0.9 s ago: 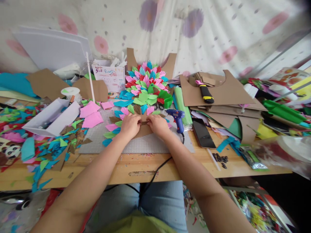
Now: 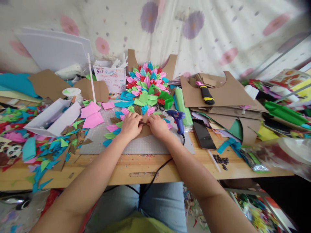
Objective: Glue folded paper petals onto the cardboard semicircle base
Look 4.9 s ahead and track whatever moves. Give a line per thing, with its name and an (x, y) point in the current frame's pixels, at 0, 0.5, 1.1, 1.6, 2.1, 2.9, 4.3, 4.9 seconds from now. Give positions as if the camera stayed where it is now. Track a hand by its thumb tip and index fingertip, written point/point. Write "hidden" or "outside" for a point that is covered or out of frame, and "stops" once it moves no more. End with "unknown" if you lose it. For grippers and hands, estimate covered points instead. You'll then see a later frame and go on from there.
brown pleated paper petal: (144, 121) (144, 120) (143, 118) (139, 116) (142, 119) (142, 119) (138, 120) (138, 120)
left hand: (142, 124)/(143, 121) (143, 121)/(143, 122) (140, 121)/(137, 121) (129, 114)/(128, 116) (141, 122)/(142, 120) (140, 121)/(136, 122) (135, 118)/(133, 115) (135, 116)/(133, 114)
right hand: (149, 123)/(147, 123) (146, 121)/(145, 120) (147, 121)/(146, 122) (150, 119)/(149, 120) (144, 121)/(144, 121) (147, 122)/(146, 123) (143, 122)/(142, 122) (140, 126)/(136, 129)

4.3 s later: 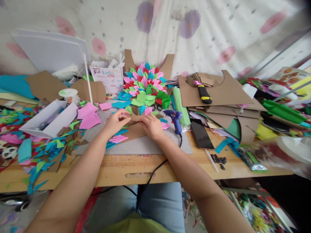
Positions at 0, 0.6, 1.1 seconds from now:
right hand: (140, 122)/(138, 122) (137, 127)/(132, 129) (140, 121)/(140, 123)

